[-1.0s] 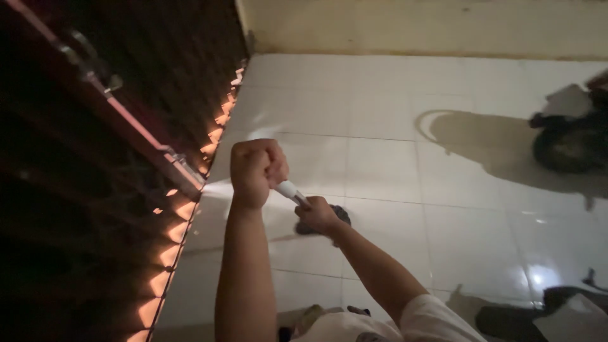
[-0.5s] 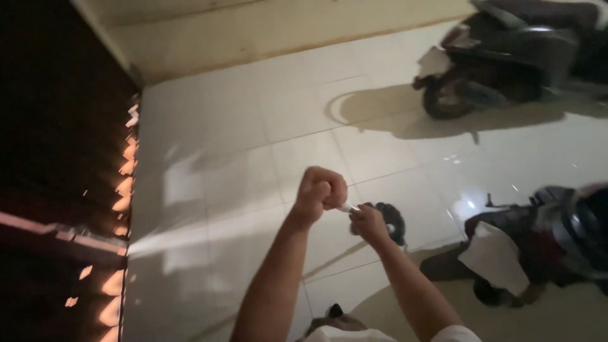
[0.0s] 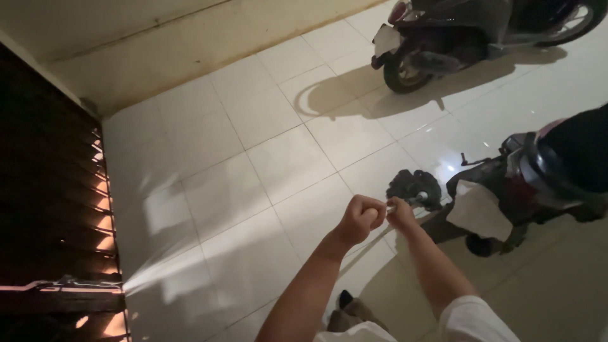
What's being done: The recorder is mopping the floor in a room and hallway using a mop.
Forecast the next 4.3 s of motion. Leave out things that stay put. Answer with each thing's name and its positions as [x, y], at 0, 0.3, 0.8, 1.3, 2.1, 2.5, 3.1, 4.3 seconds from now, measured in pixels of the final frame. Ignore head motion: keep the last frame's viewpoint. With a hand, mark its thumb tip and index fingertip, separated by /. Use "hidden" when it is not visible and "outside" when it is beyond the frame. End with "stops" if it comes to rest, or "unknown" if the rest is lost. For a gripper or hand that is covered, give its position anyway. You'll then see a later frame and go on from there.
mop with dark head and metal handle: [399, 204] [363, 226] [211, 294] [231, 312] outside outside outside outside
left hand: [371, 217]/[370, 226] [320, 246]/[318, 256] [125, 314]/[138, 325] [114, 330]/outside outside outside outside outside
right hand: [386, 211]/[387, 203] [342, 223]/[342, 222] [214, 280]/[220, 279] [236, 296]/[241, 290] [516, 333]/[520, 335] outside outside outside

